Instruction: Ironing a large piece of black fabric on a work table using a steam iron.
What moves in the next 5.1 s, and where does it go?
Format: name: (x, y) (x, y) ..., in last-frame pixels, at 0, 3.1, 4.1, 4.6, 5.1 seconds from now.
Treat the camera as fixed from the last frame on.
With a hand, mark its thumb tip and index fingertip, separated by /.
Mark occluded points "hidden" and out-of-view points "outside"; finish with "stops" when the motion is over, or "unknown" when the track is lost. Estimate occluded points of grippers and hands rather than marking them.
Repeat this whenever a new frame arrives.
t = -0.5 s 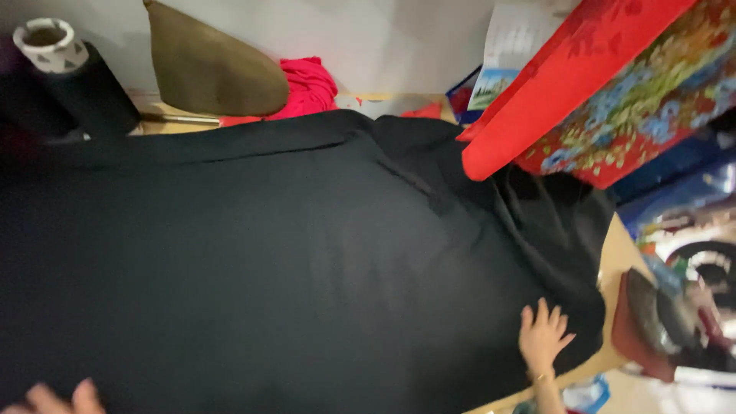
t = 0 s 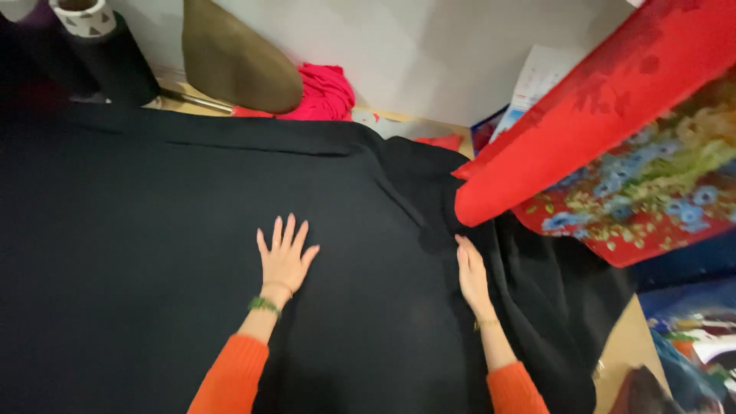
large black fabric: (293, 265) (180, 260) (165, 258) (158, 264) (148, 265)
left hand: (316, 248)/(304, 224) outside outside outside outside
right hand: (461, 248)/(456, 236) (334, 396)/(340, 354) outside outside outside

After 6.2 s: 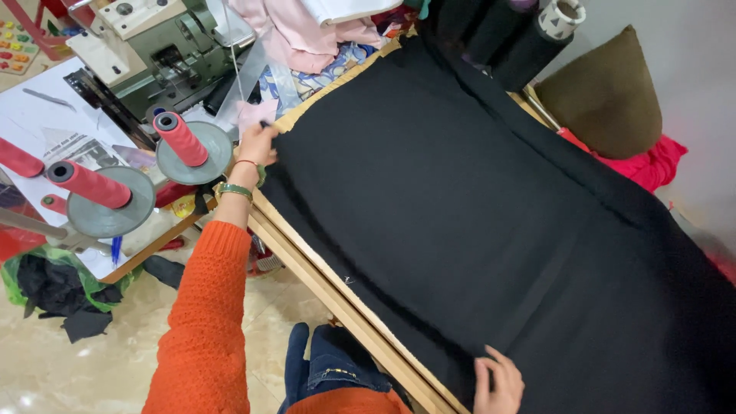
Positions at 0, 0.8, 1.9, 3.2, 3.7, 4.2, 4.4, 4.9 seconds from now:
large black fabric: (495, 224) (493, 231) (510, 253) (527, 287) (446, 242) stops
left hand: (276, 130)/(273, 132) (245, 177)/(244, 174) unknown
right hand: (482, 360)/(479, 361) (447, 380)/(444, 381) outside outside outside outside outside outside

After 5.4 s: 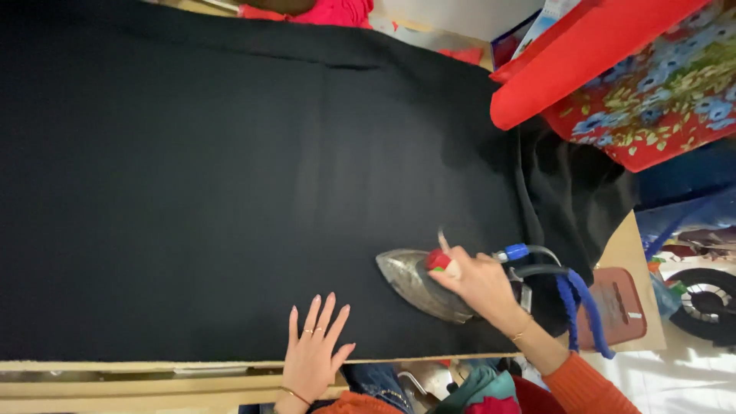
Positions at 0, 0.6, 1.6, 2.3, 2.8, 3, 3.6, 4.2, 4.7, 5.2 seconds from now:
steam iron with red handle: (443, 284) (426, 220) (414, 277) (413, 277) (405, 283) (407, 287) (419, 288) (416, 291) (409, 287) (330, 297)
blue-wrapped iron hose: (575, 293) (561, 260) (595, 295) (542, 307) (533, 328) (572, 337) (732, 217) (537, 195) (390, 174) (390, 174)
left hand: (354, 343)/(349, 306) (355, 345)/(349, 306) (400, 320)/(388, 280) (413, 296)/(412, 264) (403, 300)/(403, 267) (406, 304)/(404, 270) (425, 305)/(418, 269) (299, 299)/(280, 268) (117, 317)/(75, 300) (134, 319)/(96, 294)
right hand: (443, 272)/(439, 261) (410, 202)/(437, 194) (398, 264)/(407, 240) (526, 356)/(517, 350) (608, 370)/(603, 365) (675, 374)/(701, 407) (686, 155)/(706, 127) (536, 224)/(532, 203) (391, 269)/(416, 270) (297, 301)/(331, 282)

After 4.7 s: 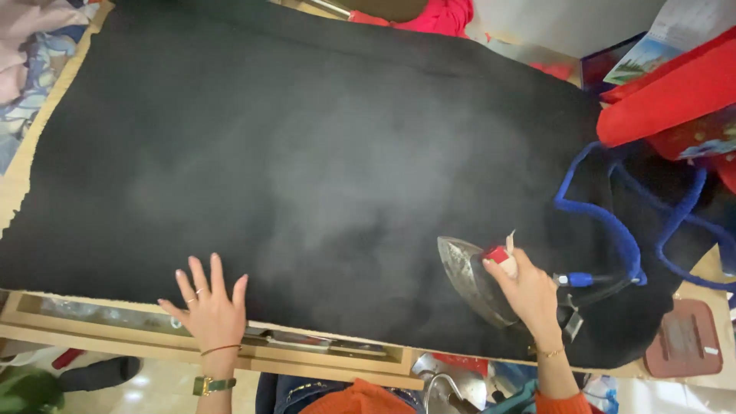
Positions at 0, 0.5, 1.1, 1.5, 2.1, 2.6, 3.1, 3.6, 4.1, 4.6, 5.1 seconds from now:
steam iron with red handle: (500, 285) (429, 284) (426, 158) (420, 236) (427, 225) (417, 184) (413, 308) (411, 292) (428, 191) (408, 232) (436, 128)
wooden table drawer: (207, 343) (207, 343) (207, 343) (207, 343) (207, 343) (201, 337) (199, 323) (200, 319) hidden hidden hidden
left hand: (245, 277)/(216, 257) (257, 280)/(231, 254) (249, 284)/(221, 260) (237, 285)/(218, 265) (228, 293)/(183, 289) (202, 324)/(219, 324) (198, 312)/(245, 281) (221, 300)/(250, 282) (207, 307)/(163, 318) (245, 270)/(218, 249) (238, 273)/(217, 255)
right hand: (488, 266)/(509, 270) (401, 283)/(434, 270) (401, 132)/(429, 130) (397, 233)/(400, 225) (400, 215)/(432, 205) (390, 171)/(418, 154) (384, 334)/(410, 295) (379, 293)/(419, 284) (407, 158)/(440, 165) (382, 213)/(415, 207) (419, 92)/(447, 97)

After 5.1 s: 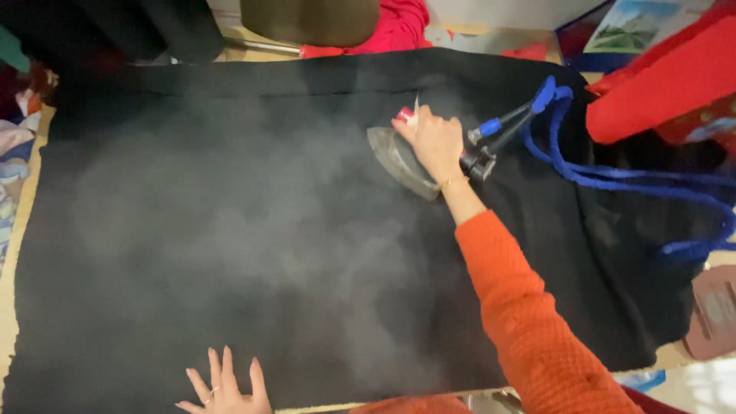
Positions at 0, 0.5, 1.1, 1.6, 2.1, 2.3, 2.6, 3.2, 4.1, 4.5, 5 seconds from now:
steam iron with red handle: (420, 158) (420, 148) (390, 267) (344, 155) (346, 164) (359, 234) (366, 310) (325, 270) (264, 271) (231, 294) (178, 178)
left hand: (251, 362)/(225, 350) (247, 363)/(223, 353) (248, 362)/(230, 353) (247, 367)/(230, 356) (246, 369)/(233, 357) (246, 368)/(233, 356) (244, 370)/(232, 356) (255, 367)/(226, 353) (153, 342)/(114, 320) (194, 200)/(179, 176) (98, 137)/(71, 127)
right hand: (393, 125)/(423, 124) (393, 119)/(421, 118) (360, 282)/(392, 259) (308, 138)/(331, 122) (312, 149)/(339, 131) (324, 238)/(345, 209) (337, 329)/(348, 291) (293, 269)/(303, 230) (244, 269)/(247, 236) (205, 310)/(225, 280) (147, 178)/(175, 155)

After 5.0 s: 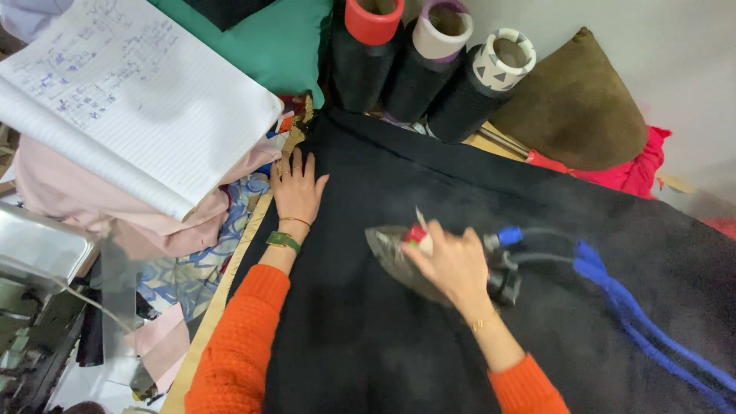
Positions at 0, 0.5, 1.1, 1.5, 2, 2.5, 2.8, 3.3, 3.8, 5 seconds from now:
steam iron with red handle: (431, 265) (432, 205) (387, 356) (377, 388) (376, 389) outside outside outside (309, 411) outside
left hand: (331, 173)/(313, 155) (344, 196)/(334, 169) (310, 340)/(297, 308) outside outside outside outside outside outside outside
right hand: (400, 252)/(432, 238) (408, 177)/(438, 179) (347, 358)/(382, 333) (336, 384)/(372, 365) (336, 377)/(372, 359) outside outside outside (262, 402)/(302, 378) outside

